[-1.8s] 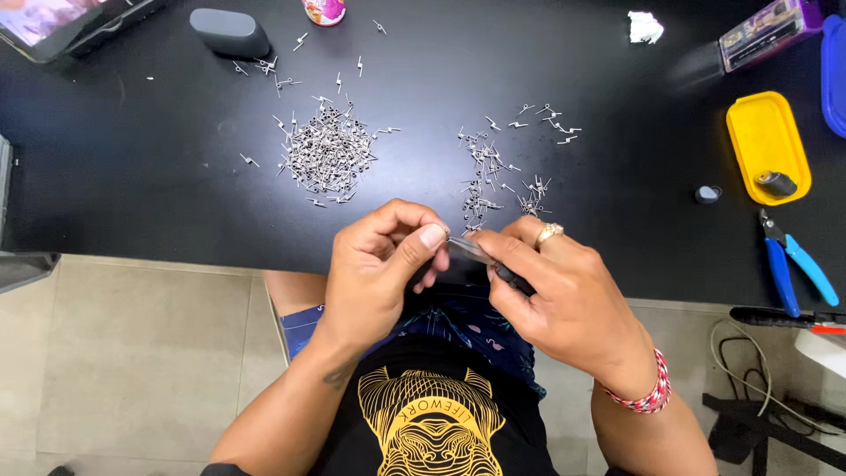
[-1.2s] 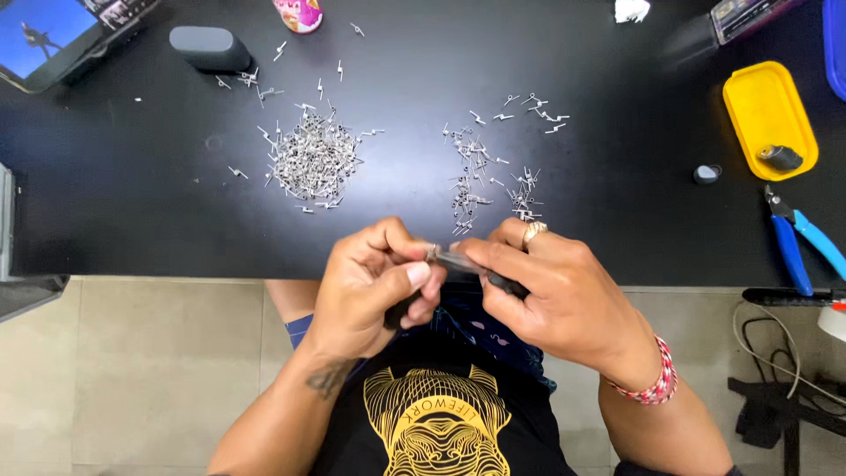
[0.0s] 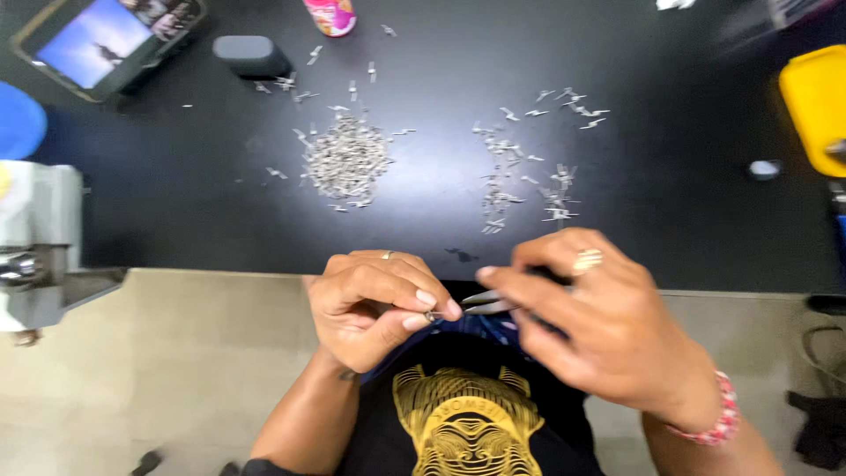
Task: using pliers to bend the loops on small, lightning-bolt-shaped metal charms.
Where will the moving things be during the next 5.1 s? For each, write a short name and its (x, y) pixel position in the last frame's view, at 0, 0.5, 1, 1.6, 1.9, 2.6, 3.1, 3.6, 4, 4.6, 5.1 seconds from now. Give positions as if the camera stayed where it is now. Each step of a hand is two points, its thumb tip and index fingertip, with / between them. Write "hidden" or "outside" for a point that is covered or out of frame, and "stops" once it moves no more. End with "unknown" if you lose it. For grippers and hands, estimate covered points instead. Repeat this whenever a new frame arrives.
black-handled pliers: (513, 300) (624, 225) (621, 216) (571, 245) (528, 254) (527, 258) (526, 267) (523, 268) (530, 276) (540, 267) (519, 285)
black-handled pin tool with brass collar: (412, 315) (296, 211) (454, 260) (454, 258) (444, 272) (427, 256) (432, 267) (431, 270) (447, 303) (434, 270) (430, 288)
silver lightning-bolt charm: hidden hidden (562, 219) (501, 245) (476, 226) (470, 224) (467, 243) (467, 244) (473, 256) (462, 246) (466, 272)
left hand: (426, 311)/(429, 305) (278, 161)/(283, 173) (490, 256)/(497, 239) (486, 245)/(489, 240) (462, 232)/(468, 230) (468, 239)/(469, 218) (464, 262)/(458, 249) (474, 261)/(458, 244) (468, 278)/(452, 274) (462, 255)/(457, 246) (457, 277)/(456, 271)
right hand: (515, 302)/(489, 277) (614, 220)/(605, 214) (568, 213)/(593, 211) (530, 250)/(535, 237) (533, 260)/(500, 231) (536, 266)/(507, 242) (532, 269)/(497, 253) (527, 274)/(496, 254) (522, 278)/(505, 260) (543, 268)/(514, 242) (537, 286)/(500, 268)

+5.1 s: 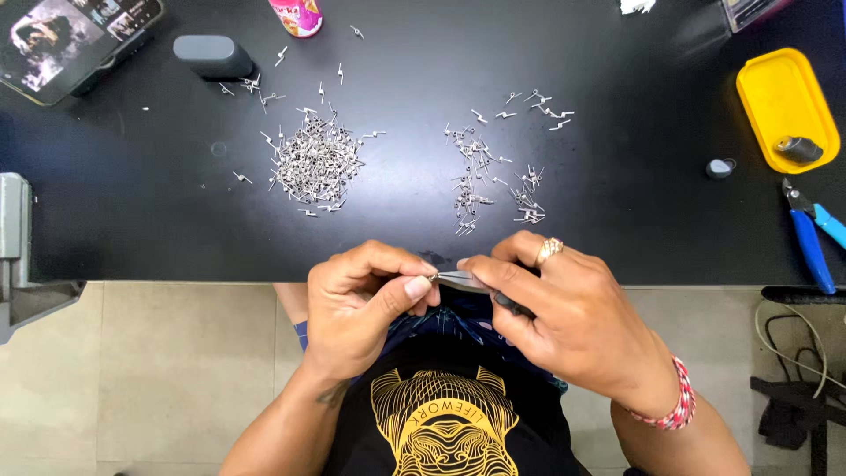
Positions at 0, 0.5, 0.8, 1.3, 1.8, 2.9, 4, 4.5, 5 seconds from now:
black-handled pliers: (488, 287) (494, 270) (485, 273) (475, 284) (494, 278) (476, 321) (494, 297) (461, 311) (454, 323)
black-handled pin tool with brass collar: (399, 292) (396, 297) (403, 302) (398, 307) (399, 300) (378, 332) (352, 314) (365, 316) (370, 325)
silver lightning-bolt charm: (435, 275) (418, 253) (429, 257) (424, 271) (421, 265) (400, 338) (366, 310) (396, 314) (392, 329)
left hand: (426, 281)/(425, 275) (404, 258)/(417, 254) (415, 261)/(424, 259) (417, 263)/(429, 259) (411, 267)/(415, 263) (399, 337)/(394, 318) (353, 305)/(359, 299) (388, 312)/(388, 304) (386, 317)/(396, 303)
right hand: (505, 287)/(468, 271) (498, 271)/(465, 248) (488, 271)/(458, 252) (486, 290)/(459, 268) (502, 280)/(470, 258) (483, 315)/(455, 294) (508, 293)/(472, 272) (473, 307)/(437, 283) (467, 325)/(430, 300)

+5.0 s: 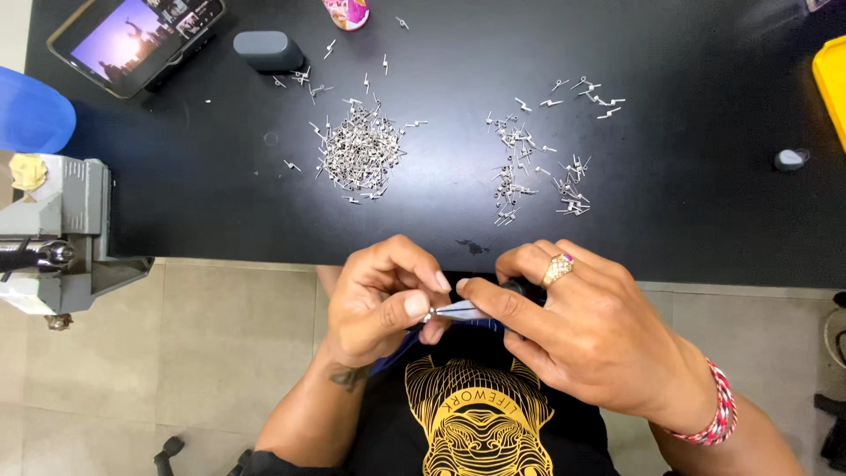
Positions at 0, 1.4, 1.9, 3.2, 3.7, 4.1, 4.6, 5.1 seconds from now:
black-handled pliers: (492, 309) (581, 226) (634, 237) (543, 262) (553, 259) (549, 262) (544, 263) (531, 263)
black-handled pin tool with brass collar: (410, 307) (412, 237) (506, 272) (465, 268) (466, 278) (469, 281) (450, 261) (437, 250)
silver lightning-bolt charm: hidden hidden (559, 255) (497, 239) (494, 238) (500, 244) (496, 232) (479, 224)
left hand: (426, 299)/(435, 287) (421, 247)/(427, 213) (541, 264)/(546, 257) (486, 240)/(491, 240) (482, 242)/(488, 240) (489, 247)/(497, 245) (489, 251)/(477, 211) (465, 236)/(455, 204)
right hand: (505, 313)/(469, 285) (604, 218)/(577, 220) (573, 247)/(598, 239) (543, 271)/(530, 252) (555, 256)/(530, 241) (551, 259)/(527, 247) (547, 270)/(532, 246) (538, 272)/(516, 250)

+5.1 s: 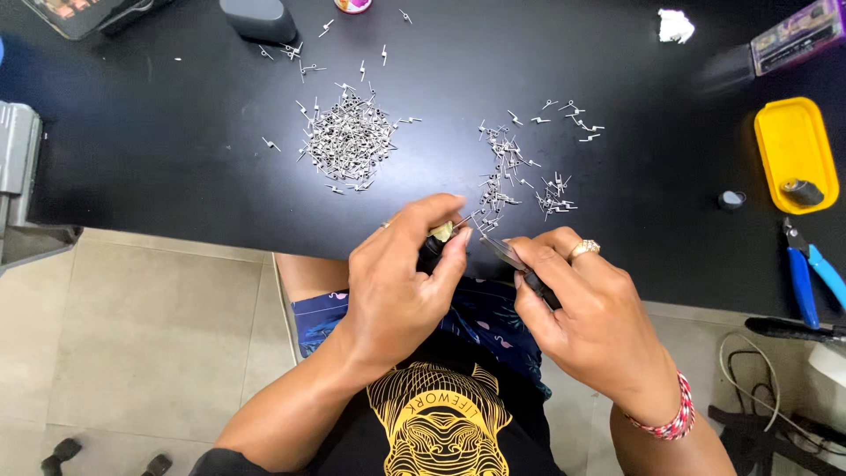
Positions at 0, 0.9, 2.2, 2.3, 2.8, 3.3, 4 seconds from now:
black-handled pliers: (521, 267) (529, 279) (529, 293) (529, 290) (532, 285) (539, 276) (518, 289)
black-handled pin tool with brass collar: (434, 246) (432, 268) (445, 306) (442, 297) (451, 296) (437, 278) (440, 287)
silver lightning-bolt charm: (476, 223) (479, 249) (485, 276) (487, 272) (490, 264) (477, 258) (473, 265)
left hand: (462, 234)/(457, 201) (468, 262)/(476, 240) (475, 286)/(467, 287) (471, 286)/(483, 267) (480, 276)/(484, 266) (471, 277)/(475, 262) (467, 257)/(465, 272)
right hand: (526, 276)/(508, 253) (523, 284)/(507, 268) (519, 293)/(502, 289) (518, 289)/(506, 281) (518, 284)/(507, 280) (540, 281)/(512, 255) (513, 294)/(490, 277)

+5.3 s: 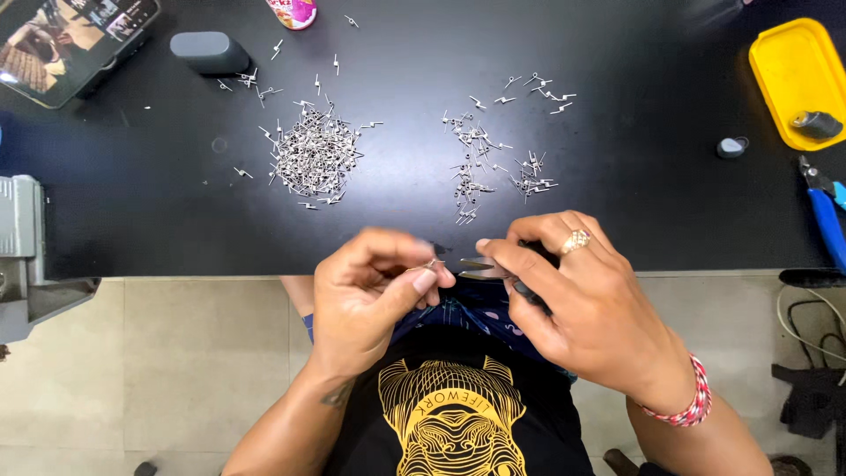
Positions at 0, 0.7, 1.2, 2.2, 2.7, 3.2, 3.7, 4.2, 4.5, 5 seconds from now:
black-handled pliers: (509, 274) (496, 304) (483, 318) (484, 285) (483, 296) (486, 293) (607, 222) (554, 199) (563, 180) (548, 231)
black-handled pin tool with brass collar: (400, 280) (391, 321) (391, 323) (408, 314) (403, 310) (414, 315) (324, 254) (369, 238) (436, 258) (456, 268)
silver lightning-bolt charm: (432, 263) (427, 319) (420, 324) (430, 275) (430, 281) (433, 283) hidden hidden hidden hidden
left hand: (432, 272)/(426, 257) (421, 316)/(418, 313) (415, 323)/(404, 303) (421, 279)/(426, 274) (419, 277)/(419, 278) (421, 291)/(423, 285) (320, 226)/(314, 188) (376, 251)/(377, 218) (461, 253)/(474, 237) (487, 260)/(473, 247)
right hand: (516, 270)/(485, 248) (493, 307)/(468, 278) (497, 307)/(466, 286) (497, 281)/(464, 264) (488, 298)/(459, 278) (489, 295)/(466, 276) (598, 225)/(589, 217) (573, 196)/(548, 195) (570, 184)/(560, 185) (505, 247)/(522, 239)

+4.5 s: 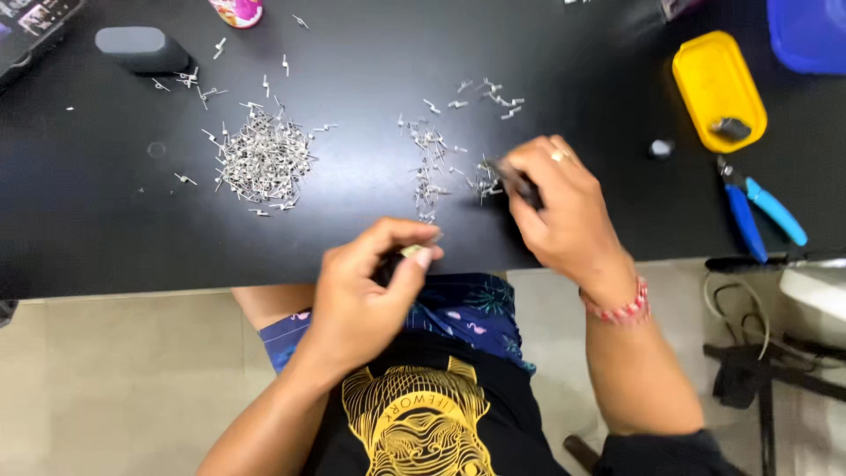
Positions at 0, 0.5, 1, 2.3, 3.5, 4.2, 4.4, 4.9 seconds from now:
black-handled pliers: (516, 181) (504, 229) (462, 250) (447, 270) (450, 262) (532, 215) (545, 197) (520, 185)
black-handled pin tool with brass collar: (397, 260) (417, 269) (372, 283) (366, 279) (358, 283) (254, 260) (223, 225) (368, 240)
silver lightning-bolt charm: hidden (453, 244) (396, 229) (395, 254) (388, 262) hidden hidden hidden
left hand: (421, 254)/(433, 238) (447, 260)/(433, 248) (384, 239)/(396, 231) (383, 246)/(387, 256) (382, 269)/(381, 262) (293, 238)/(280, 237) (200, 173)/(214, 187) (371, 249)/(380, 219)
right hand: (522, 184)/(513, 185) (464, 246)/(479, 238) (467, 255)/(438, 227) (455, 279)/(424, 257) (453, 265)/(430, 241) (522, 223)/(515, 210) (538, 198)/(528, 190) (527, 191)/(510, 179)

